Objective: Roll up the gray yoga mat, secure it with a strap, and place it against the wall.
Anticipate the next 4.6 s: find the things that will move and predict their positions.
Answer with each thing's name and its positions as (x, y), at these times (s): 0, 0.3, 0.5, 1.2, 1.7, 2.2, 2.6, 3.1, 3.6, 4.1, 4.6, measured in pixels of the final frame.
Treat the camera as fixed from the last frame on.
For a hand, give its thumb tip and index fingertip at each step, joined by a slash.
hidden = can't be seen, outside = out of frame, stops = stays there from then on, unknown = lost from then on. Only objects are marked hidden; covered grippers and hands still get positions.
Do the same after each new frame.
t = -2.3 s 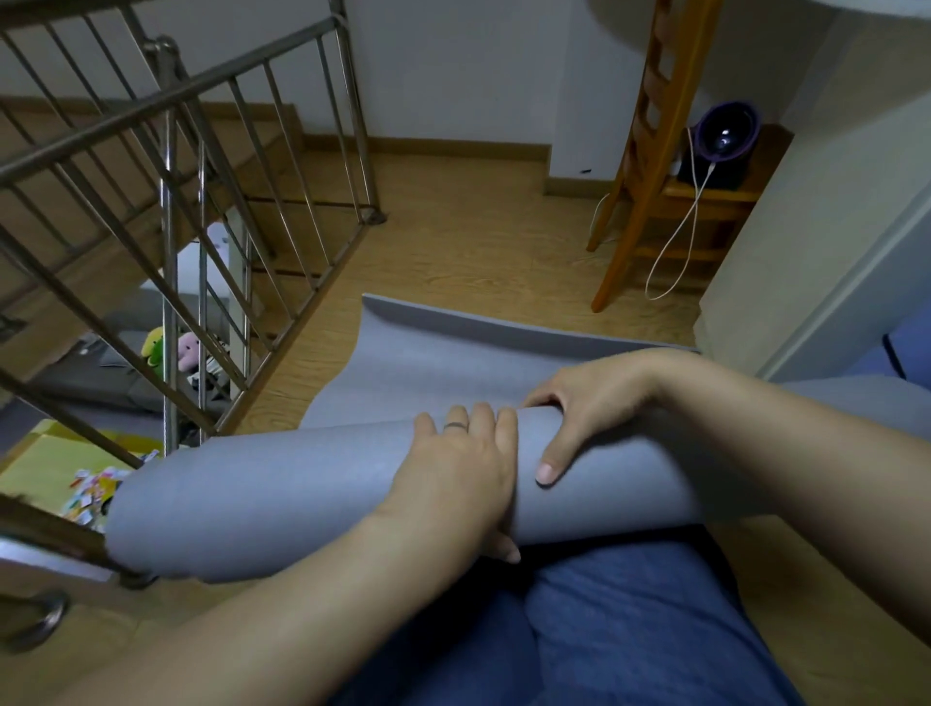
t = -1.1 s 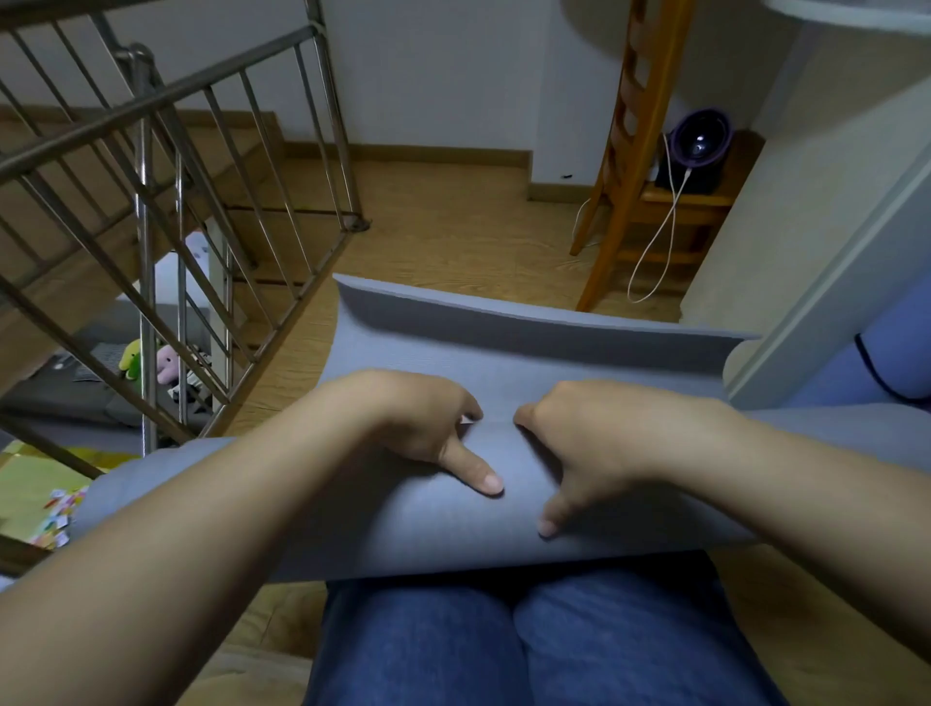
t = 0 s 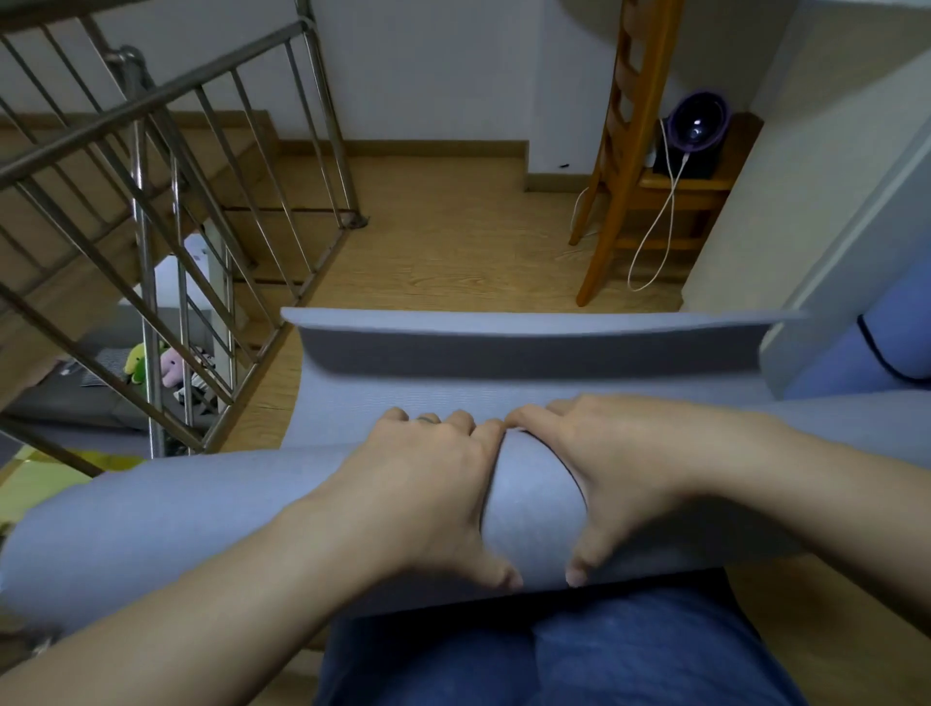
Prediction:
gray yoga mat: (524, 502) (505, 494) (502, 482) (511, 435) (512, 495) (503, 451) (509, 427) (512, 480) (513, 446) (507, 398) (488, 353)
left hand: (522, 564)/(511, 419) (514, 541)/(504, 443) (511, 500)/(498, 439) (505, 490)/(499, 363) (493, 558)/(501, 427) (494, 429)/(479, 389) (498, 488)/(496, 357) (492, 532)/(499, 405) (498, 458)/(494, 361) (508, 429)/(499, 337) (471, 372)/(455, 295)
right hand: (564, 580)/(503, 434) (536, 539)/(490, 412) (527, 552)/(494, 422) (530, 503)/(501, 368) (537, 561)/(502, 426) (514, 450)/(502, 387) (529, 497)/(506, 368) (534, 533)/(503, 404) (520, 435)/(531, 381) (616, 345)/(619, 333) (581, 294)/(552, 326)

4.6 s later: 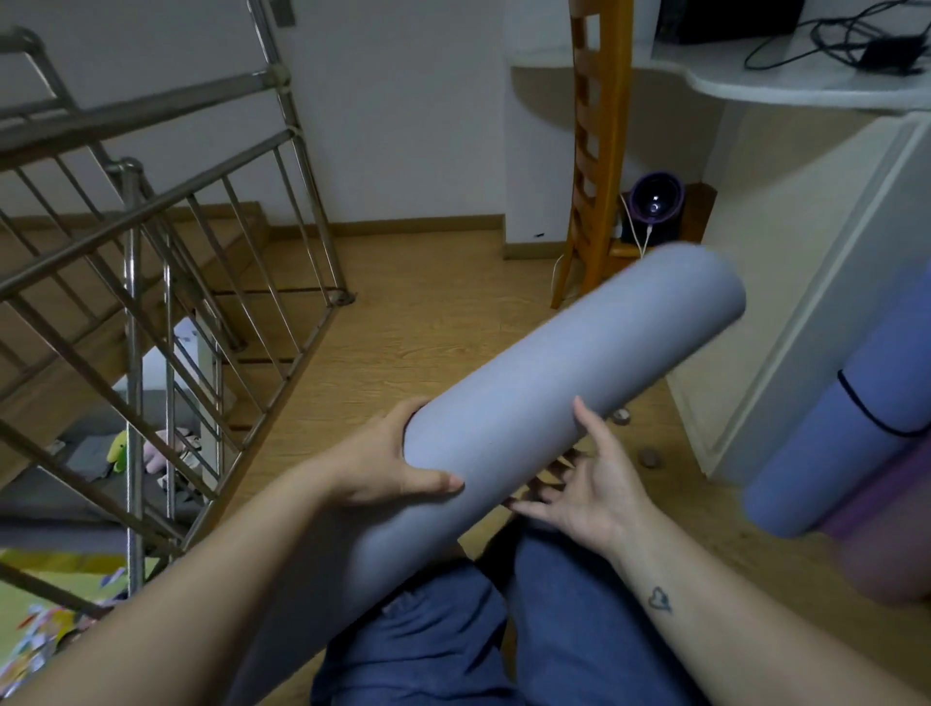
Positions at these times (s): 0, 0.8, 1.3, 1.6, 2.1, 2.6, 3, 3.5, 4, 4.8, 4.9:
gray yoga mat: (473, 451) (460, 328) (461, 363) (454, 367) (417, 375) (444, 395) (451, 414) (446, 421) (439, 403) (431, 381) (431, 379)
left hand: (455, 480)/(436, 392) (396, 313)/(411, 327) (413, 347)/(424, 356) (405, 331)/(414, 325) (358, 270)/(394, 321) (411, 347)/(411, 367) (425, 377)/(422, 385) (432, 386)/(423, 390) (434, 365)/(423, 381) (462, 353)/(439, 296) (458, 342)/(439, 292)
right hand: (560, 388)/(536, 414) (500, 310)/(477, 325) (502, 347)/(493, 353) (497, 317)/(487, 340) (473, 255)/(466, 346) (454, 327)/(467, 341) (464, 365)/(467, 380) (457, 374)/(462, 385) (443, 357)/(448, 378) (428, 327)/(421, 342) (430, 333)/(424, 330)

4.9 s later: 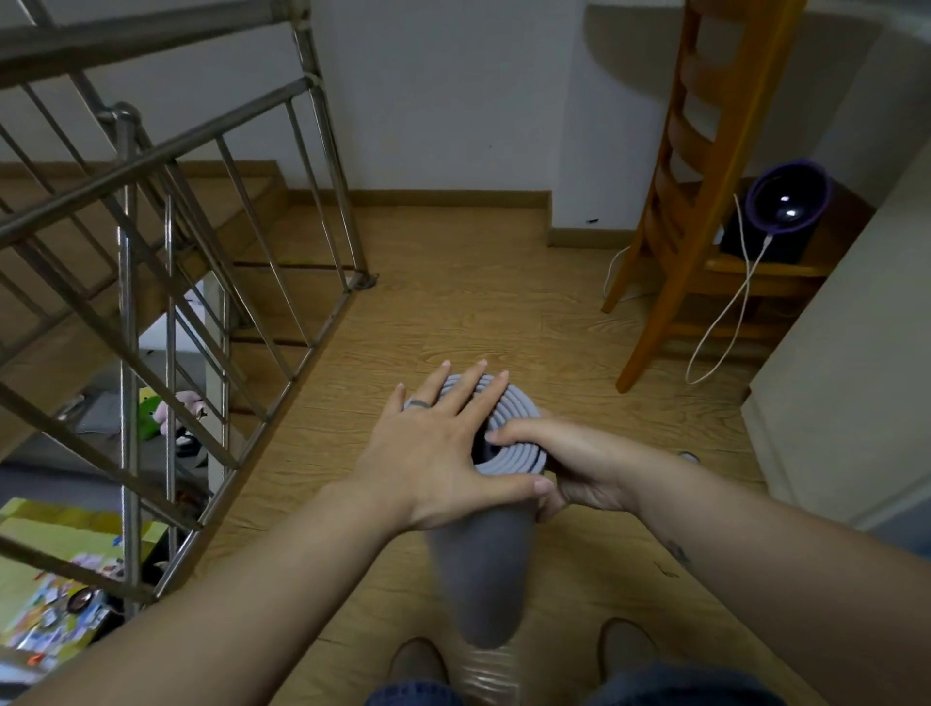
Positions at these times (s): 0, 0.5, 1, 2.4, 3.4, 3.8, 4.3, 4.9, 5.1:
gray yoga mat: (487, 517) (487, 508) (544, 588) (736, 680) (757, 646) outside hidden hidden hidden
left hand: (545, 484)/(506, 361) (548, 485)/(510, 365) (638, 657)/(548, 514) (765, 678)/(746, 519) (796, 626)/(763, 524) outside unknown
right hand: (487, 426)/(475, 415) (505, 465)/(487, 422) (564, 554)/(542, 497) (755, 663)/(731, 544) (826, 617)/(814, 583) outside unknown

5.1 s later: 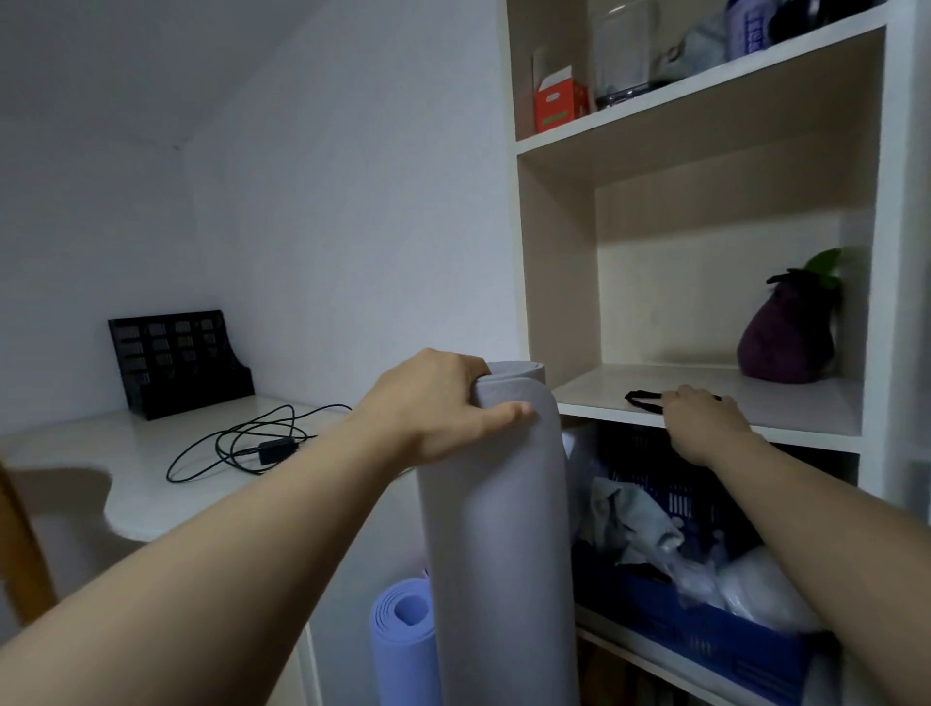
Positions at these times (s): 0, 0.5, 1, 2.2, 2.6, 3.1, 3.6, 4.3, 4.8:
gray yoga mat: (499, 539) (394, 644) outside outside outside outside outside outside outside
black elastic strap: (655, 400) (465, 573) hidden hidden hidden hidden hidden hidden hidden
left hand: (528, 402)/(484, 411) (411, 545)/(360, 536) outside unknown
right hand: (681, 428)/(673, 406) (462, 502)/(459, 491) outside unknown

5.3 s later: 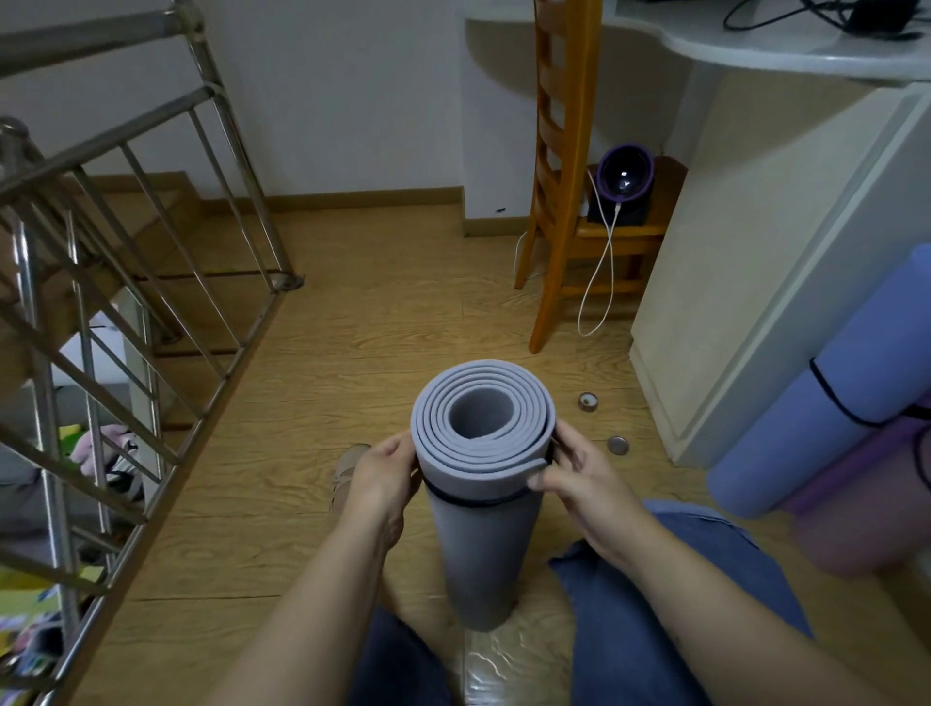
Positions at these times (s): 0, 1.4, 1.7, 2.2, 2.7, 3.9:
gray yoga mat: (483, 502) (479, 459) (479, 459) (479, 459) (479, 459) (548, 488)
black elastic strap: (482, 501) (483, 519) (479, 505) (481, 517) (487, 518) (539, 549)
left hand: (421, 434)/(437, 432) (429, 492)/(429, 493) (428, 473)/(428, 474) (432, 479)/(432, 485) (442, 482)/(440, 474) (594, 402)/(581, 386)
right hand: (518, 480)/(525, 407) (533, 469)/(533, 476) (522, 452)/(519, 456) (521, 440)/(526, 449) (515, 457)/(509, 446) (599, 439)/(617, 380)

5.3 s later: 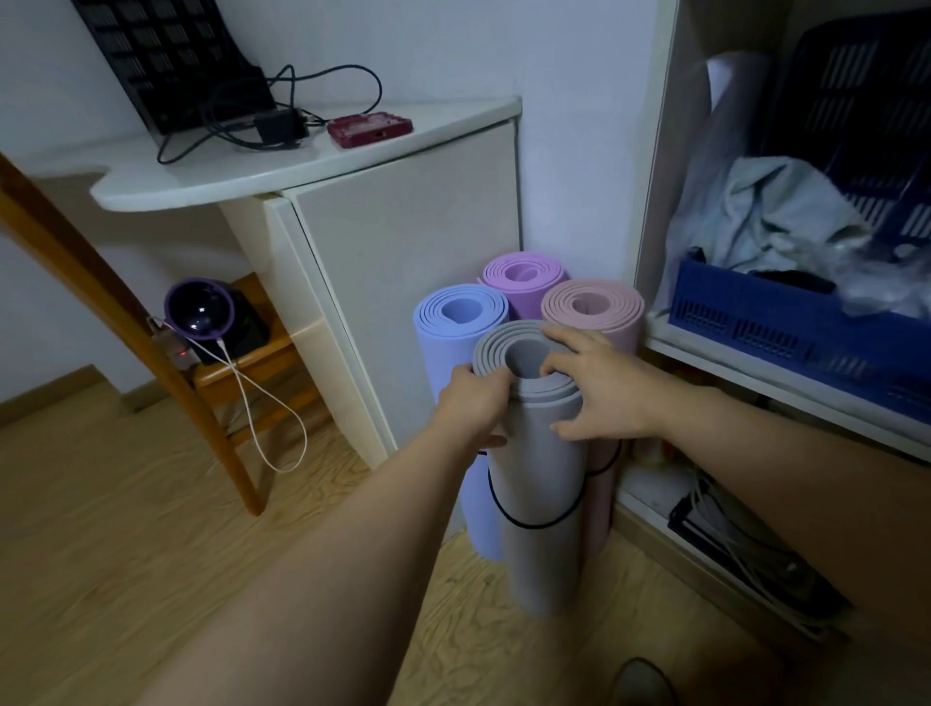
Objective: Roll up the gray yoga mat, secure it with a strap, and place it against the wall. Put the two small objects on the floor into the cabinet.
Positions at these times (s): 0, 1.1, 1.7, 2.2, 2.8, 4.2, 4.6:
black elastic strap: (535, 524) (532, 497) stops
small patterned candle tin: (331, 537) (331, 537) (331, 537) (331, 535) (336, 536) outside hidden
small round tin lid: (380, 565) (380, 565) (380, 565) (380, 565) (377, 562) outside hidden
left hand: (508, 371)/(484, 369) (165, 592)/(188, 550) (223, 525)/(228, 510) (332, 549)/(315, 525) (341, 542)/(324, 526) outside unknown
right hand: (545, 421)/(531, 365) (285, 601)/(286, 573) (312, 528)/(310, 501) (368, 577)/(359, 543) (376, 563)/(369, 561) outside unknown

